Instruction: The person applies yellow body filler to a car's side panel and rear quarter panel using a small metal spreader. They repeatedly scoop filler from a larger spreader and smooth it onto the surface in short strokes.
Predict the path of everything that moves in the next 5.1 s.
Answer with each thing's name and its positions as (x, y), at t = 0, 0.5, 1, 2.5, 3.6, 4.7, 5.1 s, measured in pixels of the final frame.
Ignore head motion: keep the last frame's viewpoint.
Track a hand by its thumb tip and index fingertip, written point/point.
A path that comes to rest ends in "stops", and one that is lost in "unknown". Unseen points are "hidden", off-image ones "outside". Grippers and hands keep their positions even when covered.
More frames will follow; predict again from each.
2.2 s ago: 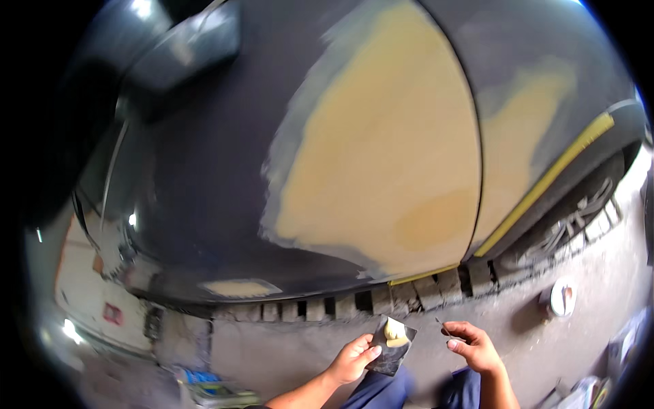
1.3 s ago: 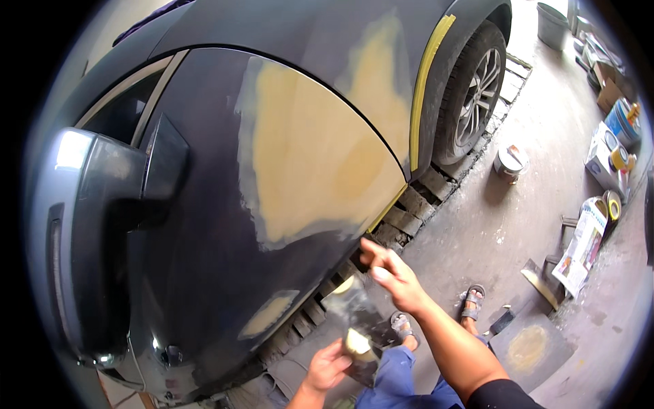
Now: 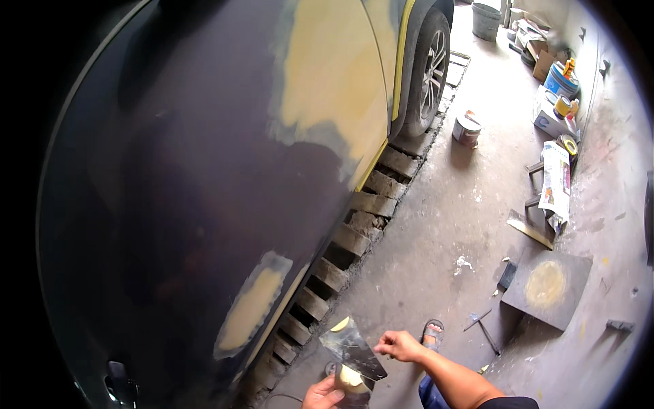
larger metal spreader with yellow filler: (354, 387) (342, 389) (320, 371) (276, 375) (269, 374) (265, 374) (264, 372)
small metal spreader: (353, 349) (345, 357) (315, 341) (229, 347) (234, 349) (235, 350) (227, 355)
left hand: (340, 394)/(347, 378) (320, 385)/(323, 379) (302, 371)/(306, 371) (277, 382)/(269, 371) (271, 383)/(262, 372) (266, 383)/(257, 372) (266, 382)/(256, 370)
right hand: (375, 348)/(381, 348) (347, 362)/(341, 360) (323, 342)/(322, 337) (251, 351)/(221, 350) (253, 355)/(226, 351) (251, 354)/(225, 354) (246, 361)/(219, 357)

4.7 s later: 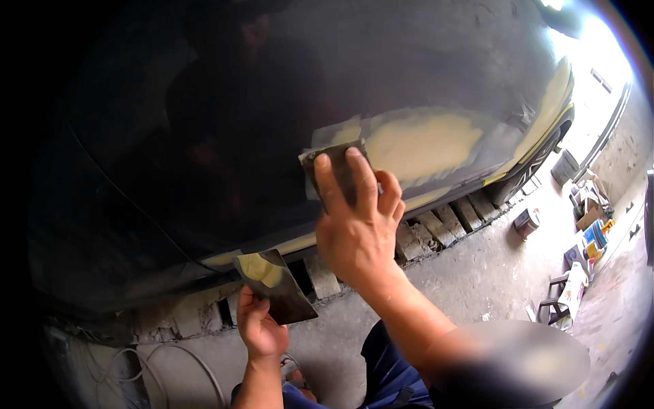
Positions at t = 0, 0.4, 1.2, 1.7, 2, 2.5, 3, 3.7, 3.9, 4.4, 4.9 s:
larger metal spreader with yellow filler: (276, 286) (275, 282) (271, 285) (269, 286) (272, 282) (287, 281) (283, 274) (284, 279) (281, 279) (279, 278) (289, 281)
small metal spreader: (337, 176) (361, 149) (355, 217) (343, 204) (343, 231) (326, 276) (414, 157) (380, 136) (367, 167) (352, 234) (334, 301)
left hand: (262, 304)/(261, 274) (262, 302)/(260, 271) (256, 304)/(257, 273) (255, 306)/(256, 276) (262, 303)/(261, 274) (295, 309)/(287, 277) (280, 305)/(276, 279) (279, 306)/(274, 278) (278, 304)/(272, 275) (277, 306)/(271, 275) (290, 303)/(281, 272)
right hand: (336, 215)/(322, 161) (357, 202)/(349, 136) (356, 254)/(348, 206) (341, 242)/(338, 190) (344, 263)/(336, 221) (326, 312)/(318, 280) (401, 189)/(412, 148) (369, 174)/(376, 126) (357, 201)/(359, 158) unknown

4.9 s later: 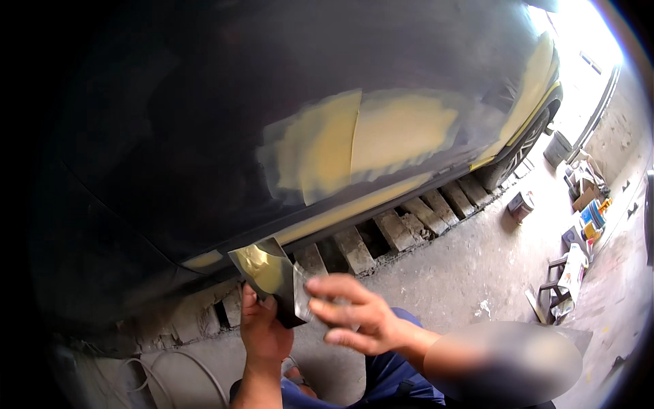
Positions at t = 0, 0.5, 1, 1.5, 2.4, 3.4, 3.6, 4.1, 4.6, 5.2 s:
larger metal spreader with yellow filler: (268, 278) (261, 280) (249, 278) (252, 277) (259, 279) (280, 278) (312, 282) (307, 264) (343, 273) (339, 284)
small metal spreader: (309, 297) (354, 118) (322, 218) (358, 134) (362, 122) (356, 269) (380, 316) (379, 297) (385, 268) (385, 244)
left hand: (269, 300)/(260, 270) (255, 298)/(243, 267) (243, 296)/(232, 268) (247, 295)/(238, 265) (252, 296)/(242, 266) (272, 295)/(265, 262) (299, 292)/(300, 264) (308, 293)/(293, 253) (337, 297)/(344, 273) (317, 294)/(321, 267)
right hand: (328, 327)/(315, 295) (339, 159)/(348, 109) (313, 244)/(313, 209) (348, 171)/(356, 125) (347, 158)/(361, 109) (372, 300)/(358, 272) (392, 312)/(370, 295) (396, 292)/(390, 274) (400, 273)/(397, 240) (395, 272)/(383, 246)

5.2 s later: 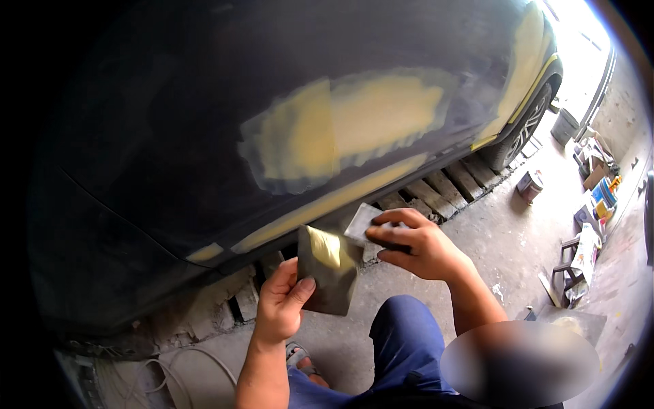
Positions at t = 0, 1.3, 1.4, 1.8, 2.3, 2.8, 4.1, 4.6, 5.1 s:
larger metal spreader with yellow filler: (329, 270) (273, 254) (273, 253) (273, 252) (271, 249) (289, 251) (251, 246) (246, 250) (251, 245)
small metal spreader: (374, 228) (366, 100) (362, 97) (353, 127) (352, 182) (333, 274) (355, 158) (324, 177) (375, 138)
left hand: (307, 280)/(311, 254) (262, 269)/(259, 245) (263, 269)/(259, 246) (264, 270)/(259, 244) (263, 268)/(259, 242) (285, 269)/(279, 242) (247, 267)/(239, 239) (240, 270)/(232, 242) (244, 265)/(238, 239)
right hand: (387, 256)/(371, 230) (357, 140)/(359, 94) (355, 136)/(356, 89) (348, 164)/(346, 120) (348, 208)/(343, 174) (346, 298)/(331, 265) (348, 194)/(348, 147) (318, 209)/(318, 168) (362, 173)/(368, 129)

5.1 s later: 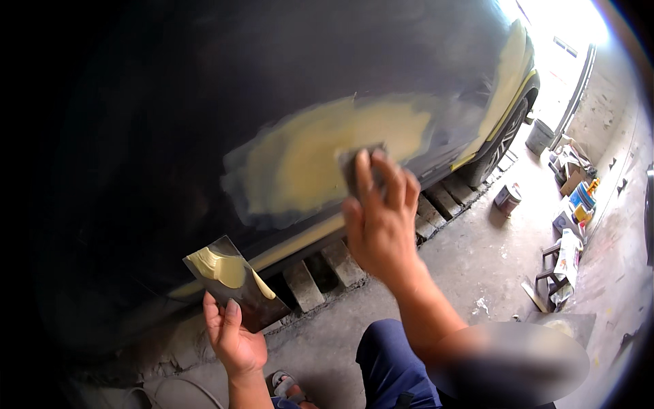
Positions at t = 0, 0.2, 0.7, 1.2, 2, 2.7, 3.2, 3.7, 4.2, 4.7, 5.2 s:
larger metal spreader with yellow filler: (236, 283) (236, 285) (236, 283) (240, 285) (290, 290) (362, 287) (366, 283) (309, 256) (290, 259) (291, 257) (282, 255)
small metal spreader: (364, 170) (365, 115) (319, 233) (351, 152) (350, 295) (410, 274) (404, 239) (399, 219) (378, 117) (368, 122) (367, 139)
left hand: (230, 305)/(221, 277) (232, 307)/(221, 277) (230, 304)/(219, 275) (234, 305)/(223, 278) (286, 310)/(274, 281) (354, 310)/(364, 286) (348, 294)/(346, 263) (310, 293)/(294, 262) (289, 286)/(271, 257) (287, 284)/(269, 251) (282, 281)/(263, 249)
right hand: (350, 207)/(357, 160) (352, 156)/(363, 106) (314, 262)/(312, 224) (342, 190)/(349, 146) (368, 314)/(356, 287) (418, 280)/(415, 249) (411, 265)/(400, 243) (402, 248)/(399, 218) (368, 153)/(375, 108) (360, 161)/(364, 114) (360, 175)/(362, 131)

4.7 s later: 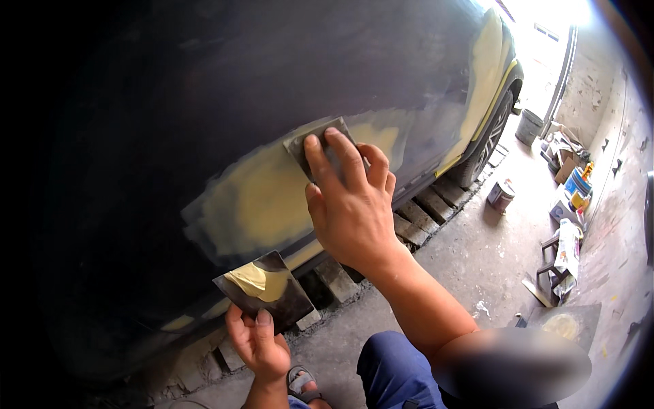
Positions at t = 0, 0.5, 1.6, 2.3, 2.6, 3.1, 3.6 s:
larger metal spreader with yellow filler: (264, 290) (255, 289) (243, 290) (238, 292) (236, 291) (228, 292) (227, 291)
small metal spreader: (322, 149) (326, 166) (344, 171) (325, 145) (323, 190) (317, 184) (316, 240)
left hand: (262, 317)/(242, 287) (257, 314)/(237, 284) (243, 317)/(222, 283) (238, 318)/(219, 286) (235, 317)/(216, 284) (229, 319)/(209, 286) (227, 318)/(209, 285)
right hand: (319, 191)/(315, 142) (324, 203)/(318, 159) (338, 211)/(338, 166) (323, 189)/(322, 140) (321, 224)/(316, 178) (316, 221)/(310, 175) (313, 268)/(305, 236)

